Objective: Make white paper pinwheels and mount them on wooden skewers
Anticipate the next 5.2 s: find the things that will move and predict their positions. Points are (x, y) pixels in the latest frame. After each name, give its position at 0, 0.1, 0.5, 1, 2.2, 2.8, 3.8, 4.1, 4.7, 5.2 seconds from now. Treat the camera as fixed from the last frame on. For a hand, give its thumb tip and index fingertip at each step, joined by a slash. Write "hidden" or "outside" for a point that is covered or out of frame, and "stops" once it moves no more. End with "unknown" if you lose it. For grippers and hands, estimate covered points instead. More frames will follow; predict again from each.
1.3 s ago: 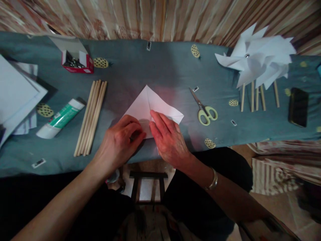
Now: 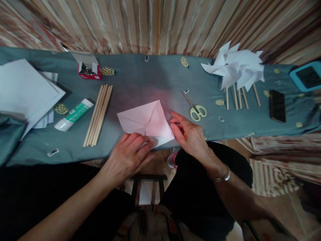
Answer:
white paper pinwheel: (147, 125) (147, 125) (141, 122) (138, 121) (137, 121) (137, 121) (136, 121) (138, 121) (142, 123) (145, 124)
left hand: (150, 150)/(153, 143) (151, 151)/(155, 147) (137, 147)/(141, 146) (133, 147)/(134, 146) (138, 149)/(143, 139) (138, 148)/(143, 140) (136, 147)/(142, 140) (136, 147)/(143, 139) (121, 133)/(131, 129) (149, 147)/(152, 141)
right hand: (173, 126)/(170, 115) (174, 126)/(170, 117) (169, 129)/(166, 128) (156, 138)/(150, 136) (146, 131)/(145, 131) (146, 131)/(141, 128) (146, 132)/(138, 125) (157, 111)/(154, 99) (163, 123)/(161, 117) (166, 132)/(166, 127)

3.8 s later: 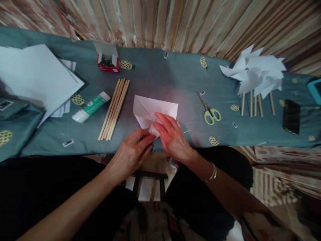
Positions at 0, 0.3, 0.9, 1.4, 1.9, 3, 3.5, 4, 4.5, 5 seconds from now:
white paper pinwheel: (152, 118) (154, 119) (157, 121) (160, 122) (160, 122) (158, 120) stops
left hand: (150, 145)/(157, 138) (150, 144)/(158, 138) (137, 129)/(146, 126) (163, 146)/(166, 140) (161, 146)/(163, 142) (159, 147)/(165, 139) (160, 145)/(164, 138) stops
right hand: (161, 130)/(152, 123) (173, 110)/(170, 97) (178, 123)/(175, 116) (181, 133)/(179, 127) (189, 130)/(182, 126) (165, 131)/(165, 131) (167, 130)/(167, 131) (167, 129)/(164, 130) (167, 130)/(158, 128) (165, 132)/(156, 126)

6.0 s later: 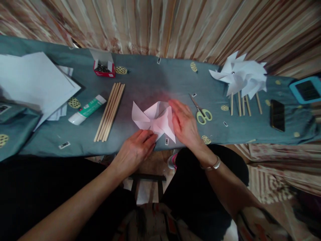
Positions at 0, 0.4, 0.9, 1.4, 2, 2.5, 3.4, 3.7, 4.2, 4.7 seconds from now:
left hand: (155, 143)/(157, 138) (147, 138)/(152, 134) (153, 144)/(156, 137) (153, 149)/(157, 145) (146, 145)/(147, 144) (145, 144)/(146, 144) (147, 149)/(155, 141) (146, 148)/(153, 139) (147, 146)/(152, 138) (147, 145)/(152, 136)
right hand: (173, 115)/(166, 101) (171, 108)/(168, 93) (174, 129)/(174, 117) (182, 123)/(183, 125) (172, 138)/(164, 138) (164, 139)/(158, 136) (154, 129)/(151, 130) (153, 128)/(149, 126) (155, 129)/(150, 128) (153, 130)/(149, 129)

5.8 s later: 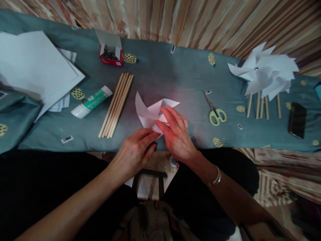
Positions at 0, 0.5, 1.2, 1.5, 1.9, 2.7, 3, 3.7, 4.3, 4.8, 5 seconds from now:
left hand: (154, 143)/(161, 136) (143, 136)/(147, 134) (153, 137)/(159, 133) (154, 139)/(160, 134) (150, 140)/(157, 136) (152, 140)/(157, 135) (153, 140)/(158, 135) (156, 138)/(162, 134) (152, 137)/(159, 134) (152, 138)/(159, 135) (150, 138)/(156, 135)
right hand: (162, 128)/(154, 123) (163, 129)/(154, 123) (169, 128)/(157, 121) (168, 125)/(156, 118) (164, 126)/(154, 118) (164, 128)/(154, 122) (161, 128)/(154, 122) (167, 130)/(159, 122) (168, 127)/(159, 121) (166, 127)/(156, 120) (165, 126)/(156, 121)

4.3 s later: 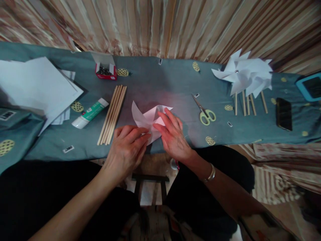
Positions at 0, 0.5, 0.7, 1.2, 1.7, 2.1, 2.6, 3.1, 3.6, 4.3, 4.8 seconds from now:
white paper pinwheel: (151, 123) (151, 122) (151, 122) (155, 115) (159, 113) (161, 113) (160, 111) (155, 110) (150, 109) (141, 106) outside
left hand: (147, 141)/(153, 137) (146, 142)/(153, 139) (144, 142)/(151, 139) (133, 130)/(138, 126) (136, 126)/(138, 118) (145, 124)/(143, 110) (151, 119)/(134, 93) (145, 117)/(125, 88) (145, 110)/(138, 92) (141, 107)/(123, 85) outside
right hand: (161, 131)/(153, 126) (160, 130)/(151, 125) (159, 130)/(150, 126) (168, 127)/(158, 116) (172, 120)/(164, 115) (176, 115)/(178, 115) (165, 113)/(174, 101) (159, 112)/(168, 97) (161, 108)/(168, 90) (151, 114)/(163, 84) (145, 84)/(143, 88)

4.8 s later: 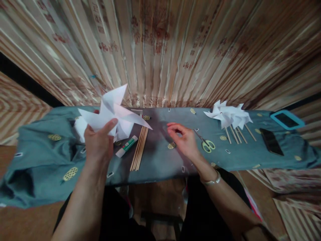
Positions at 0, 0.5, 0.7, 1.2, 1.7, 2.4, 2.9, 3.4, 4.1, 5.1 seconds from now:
white paper pinwheel: (114, 116) (84, 117) (84, 118) (84, 119) (87, 119) (98, 119) (160, 137) (166, 142) (167, 147) (167, 146)
small metal thumbtack: hidden hidden hidden hidden hidden (147, 120) (165, 132) (181, 143) (180, 144) (182, 147)
left hand: (120, 120)/(104, 111) (90, 122)/(72, 117) (90, 122)/(71, 118) (88, 123)/(72, 118) (90, 124)/(73, 117) (103, 125)/(85, 116) (160, 136)/(151, 130) (166, 141)/(157, 135) (167, 148)/(157, 136) (168, 148)/(157, 136)
right hand: (169, 129)/(168, 130) (138, 118)/(137, 118) (137, 118)/(138, 118) (137, 116)/(137, 118) (136, 116)/(137, 118) (148, 121)/(148, 124) (182, 146)/(179, 147) (181, 146)/(181, 147) (181, 145)/(181, 147) (184, 149)/(182, 150)

